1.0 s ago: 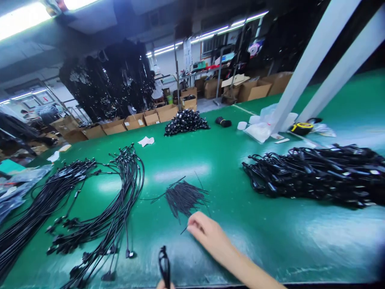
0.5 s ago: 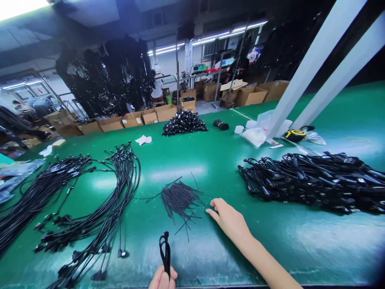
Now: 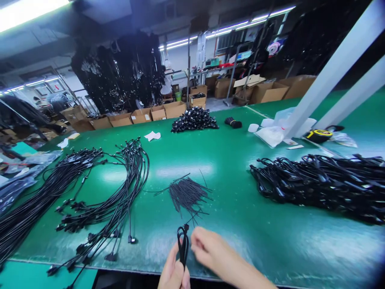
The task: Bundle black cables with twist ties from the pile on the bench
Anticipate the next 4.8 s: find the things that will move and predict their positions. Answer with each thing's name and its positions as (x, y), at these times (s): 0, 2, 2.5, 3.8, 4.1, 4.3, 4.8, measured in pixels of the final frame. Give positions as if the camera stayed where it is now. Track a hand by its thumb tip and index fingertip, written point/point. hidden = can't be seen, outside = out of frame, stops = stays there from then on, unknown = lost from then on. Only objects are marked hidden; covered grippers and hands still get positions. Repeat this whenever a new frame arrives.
black cable: (183, 247) (158, 221) (160, 243) (222, 198) (318, 168) hidden hidden
left hand: (177, 259)/(181, 242) (163, 248)/(172, 232) (166, 249)/(181, 263) unknown

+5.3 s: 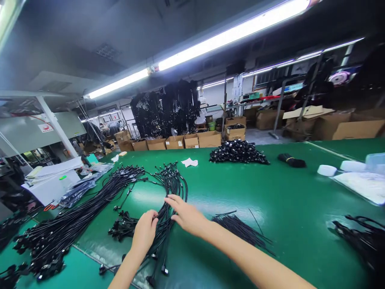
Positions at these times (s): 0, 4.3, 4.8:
black cable: (161, 212) outside outside
right hand: (177, 220)/(168, 204) (228, 273)/(214, 274) (234, 258)/(222, 278)

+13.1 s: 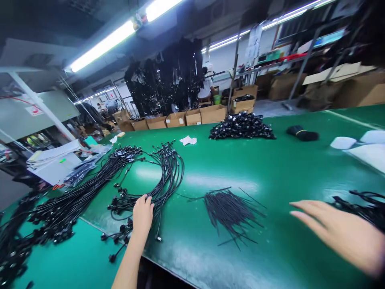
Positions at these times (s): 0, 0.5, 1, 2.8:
black cable: hidden hidden (138, 203) (169, 241)
left hand: (151, 207)/(153, 204) (132, 217)/(134, 218) (113, 228)/(117, 230) (150, 233)/(161, 226)
right hand: (280, 214)/(276, 213) (184, 221)/(181, 222) (159, 165)/(155, 171) (248, 278)/outside

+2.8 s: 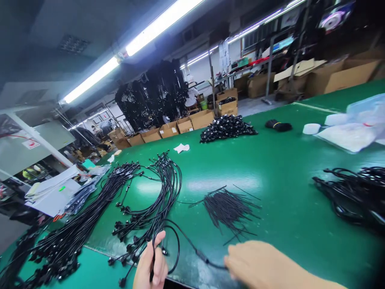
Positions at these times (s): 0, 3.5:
black cable: (171, 245) (237, 277)
right hand: (242, 262)/(238, 278) (215, 230)/(214, 237)

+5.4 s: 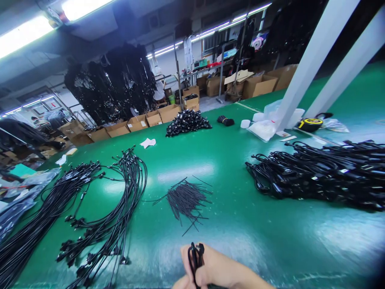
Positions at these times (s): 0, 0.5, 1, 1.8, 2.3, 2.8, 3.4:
black cable: (196, 262) (193, 253) (166, 240) (181, 248) (186, 244) (172, 243) (173, 253)
black twist tie: (203, 181) (203, 181) (203, 183) (190, 225) hidden hidden hidden
right hand: (195, 288)/(191, 276) (181, 269)/(188, 271) (204, 185)/(205, 184) (182, 270)/(178, 266) (184, 263)/(186, 267) (172, 241)/(183, 248) (173, 250)/(182, 260)

